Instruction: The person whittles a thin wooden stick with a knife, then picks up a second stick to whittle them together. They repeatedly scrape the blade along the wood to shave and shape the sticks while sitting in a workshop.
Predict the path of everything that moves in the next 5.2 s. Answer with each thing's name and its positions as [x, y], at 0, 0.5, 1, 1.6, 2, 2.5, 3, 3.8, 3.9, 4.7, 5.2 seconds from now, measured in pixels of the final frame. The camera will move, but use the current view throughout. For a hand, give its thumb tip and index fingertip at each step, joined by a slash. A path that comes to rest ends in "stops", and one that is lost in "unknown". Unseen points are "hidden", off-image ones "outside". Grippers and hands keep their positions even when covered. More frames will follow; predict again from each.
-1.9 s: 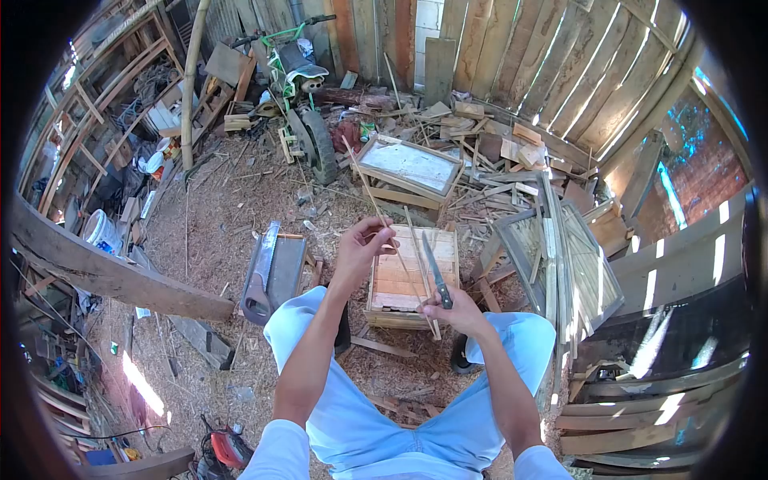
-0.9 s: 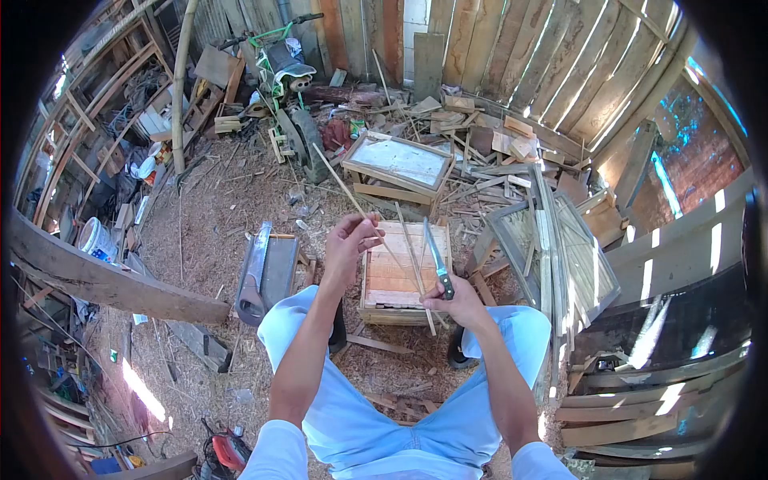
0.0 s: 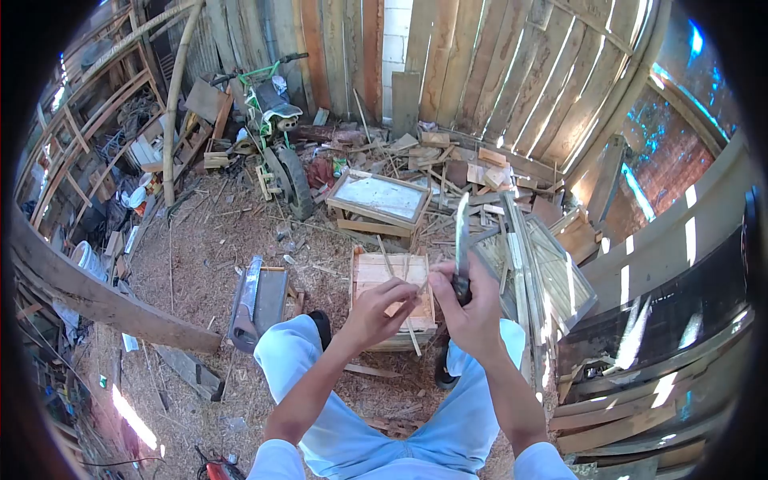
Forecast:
knife with dark handle: [462, 254] [521, 244] [456, 328] [422, 369] [427, 360] [434, 367] [461, 328] [538, 274] [503, 292] [462, 331] [453, 339]
long thin wooden stick: [404, 288] [427, 288] [446, 339] [443, 345] [450, 340] [457, 341] [455, 342] [382, 354] [384, 337] [434, 319] [441, 316]
left hand: [416, 299]/[416, 291] [416, 307]/[421, 299] [425, 356]/[436, 350] [416, 371]/[422, 380] [419, 376]/[424, 388] [417, 382]/[421, 393] [423, 377]/[430, 390] [362, 380]/[363, 394] [368, 358]/[374, 369] [407, 359]/[419, 368] [409, 363]/[422, 367]
right hand: [435, 273]/[438, 268] [514, 255]/[512, 228] [463, 334]/[446, 320] [435, 372]/[419, 376] [439, 371]/[424, 370] [452, 368]/[435, 369] [468, 344]/[449, 325] [536, 271]/[526, 272] [511, 291]/[502, 293] [471, 338]/[450, 340] [465, 350]/[436, 345]

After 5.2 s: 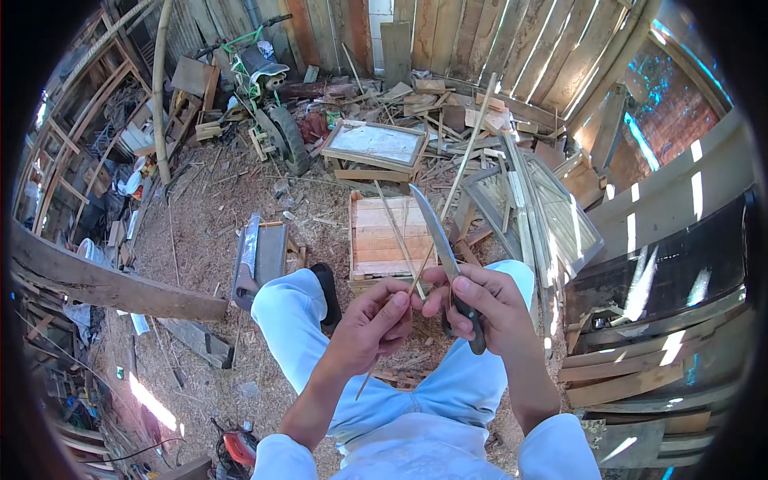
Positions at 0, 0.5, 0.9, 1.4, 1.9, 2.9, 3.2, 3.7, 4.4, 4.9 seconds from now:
knife with dark handle: [449, 264] [421, 284] [424, 289] [485, 208] [421, 269] [463, 236] [429, 276] [432, 250] [461, 191] [520, 143]
long thin wooden stick: [434, 240] [436, 239] [446, 244] [439, 251] [436, 240] [434, 204] [434, 243] [424, 235] [417, 237] [403, 266]
left hand: [402, 293]/[418, 299] [405, 287]/[420, 292] [406, 293]/[419, 303] [405, 292]/[414, 305] [411, 275]/[416, 273] [394, 277]/[404, 292] [404, 279]/[413, 296] [401, 269]/[407, 280] [412, 234]/[420, 246] [388, 280]/[392, 293]
right hand: [462, 275]/[431, 272] [437, 288]/[427, 293] [443, 294]/[436, 298] [498, 218]/[490, 230] [434, 278]/[431, 286] [465, 250]/[474, 241] [441, 284]/[456, 270] [443, 256]/[458, 249] [475, 198]/[488, 201] [526, 152]/[530, 164]

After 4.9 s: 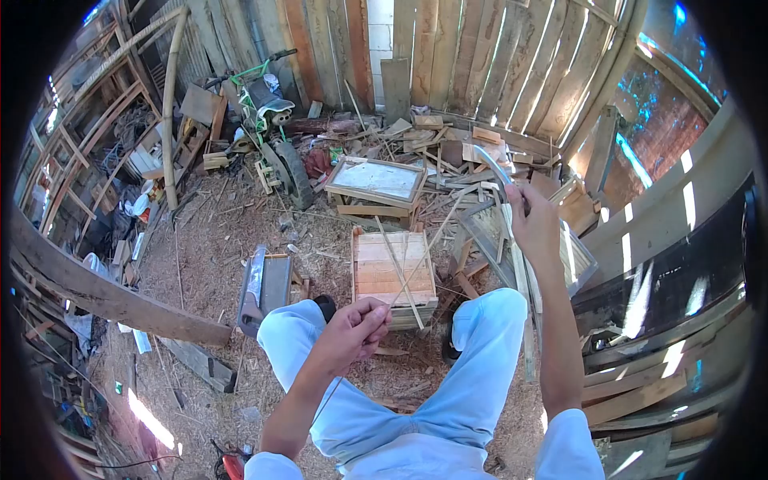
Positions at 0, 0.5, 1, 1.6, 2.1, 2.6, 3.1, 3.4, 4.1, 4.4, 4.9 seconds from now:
knife with dark handle: [504, 179] [416, 291] [430, 283] [443, 269] [468, 236] [487, 203] [406, 295] [411, 310] [471, 221] [448, 243] [520, 199]
long thin wooden stick: [398, 294] [422, 261] [438, 283] [423, 299] [409, 306] [371, 294] [419, 276] [420, 296] [410, 307] [410, 298] [395, 315]
left hand: [385, 306]/[388, 318] [393, 297]/[403, 294] [403, 323]/[412, 322] [399, 319]/[407, 327] [395, 316]/[401, 324] [368, 299]/[372, 307] [393, 308]/[399, 315] [400, 315]/[409, 327] [398, 322]/[405, 332] [407, 301]/[414, 304] [383, 328]/[387, 332]
right hand: [509, 187]/[514, 197] [438, 295]/[421, 285] [455, 298]/[439, 282] [461, 276]/[445, 275] [480, 237]/[470, 236] [492, 206]/[484, 195] [424, 303]/[407, 291] [429, 316]/[411, 302] [478, 231]/[470, 217] [460, 255]/[449, 241] [524, 195]/[513, 184]

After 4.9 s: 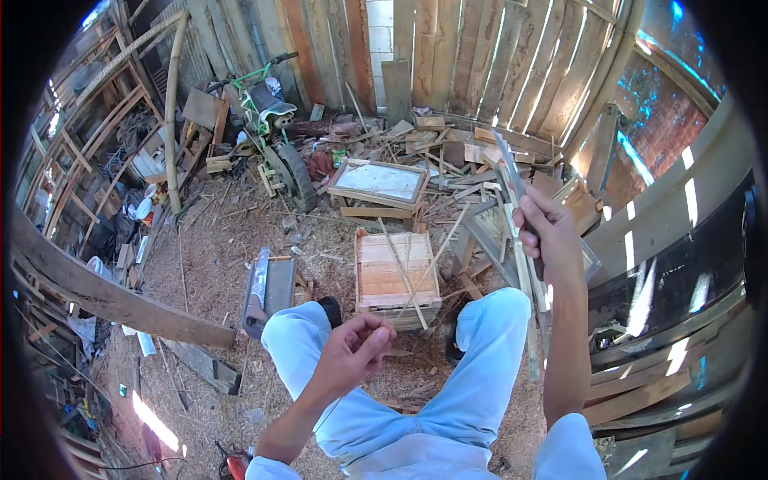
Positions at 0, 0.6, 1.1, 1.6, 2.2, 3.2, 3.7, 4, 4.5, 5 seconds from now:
knife with dark handle: [521, 198] [482, 227] [423, 302] [417, 309] [455, 268] [449, 268] [474, 245] [509, 216] [442, 288] [452, 272]
long thin wooden stick: [398, 314] [418, 309] [422, 295] [425, 296] [420, 313] [415, 317] [416, 321] [400, 317] [426, 317] [418, 314]
left hand: [387, 327]/[390, 332] [399, 329]/[408, 331] [398, 324]/[409, 320] [399, 328]/[407, 318] [400, 331]/[412, 333] [401, 334]/[413, 337] [402, 333]/[411, 339] [389, 330]/[397, 338] [407, 333]/[417, 342] [401, 327]/[413, 337]
right hand: [525, 194]/[514, 183] [461, 235]/[461, 228] [447, 307]/[429, 280] [435, 321]/[416, 302] [468, 276]/[445, 263] [462, 274]/[451, 286] [485, 249]/[466, 245] [517, 221]/[501, 210] [458, 299]/[439, 295] [466, 283]/[446, 270]

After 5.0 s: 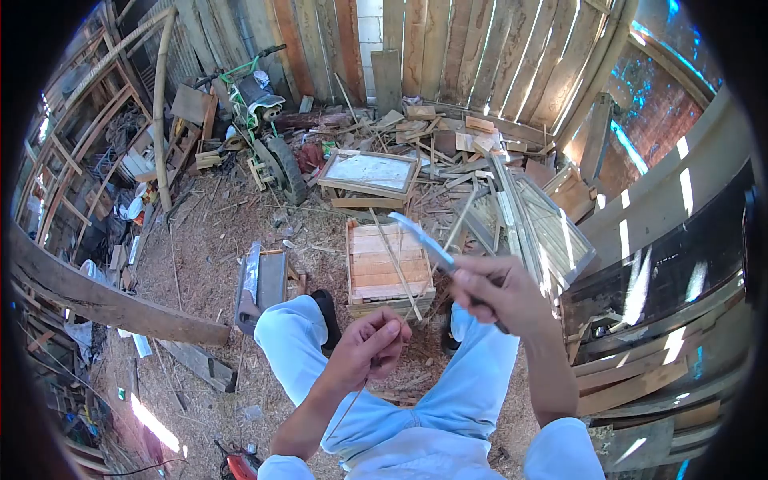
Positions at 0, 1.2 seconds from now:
knife with dark handle: [446, 262] [426, 256]
long thin wooden stick: [412, 306] [387, 308]
left hand: [394, 320]/[407, 330] [387, 305]/[394, 311]
right hand: [461, 272]/[440, 260] [439, 260]/[422, 257]

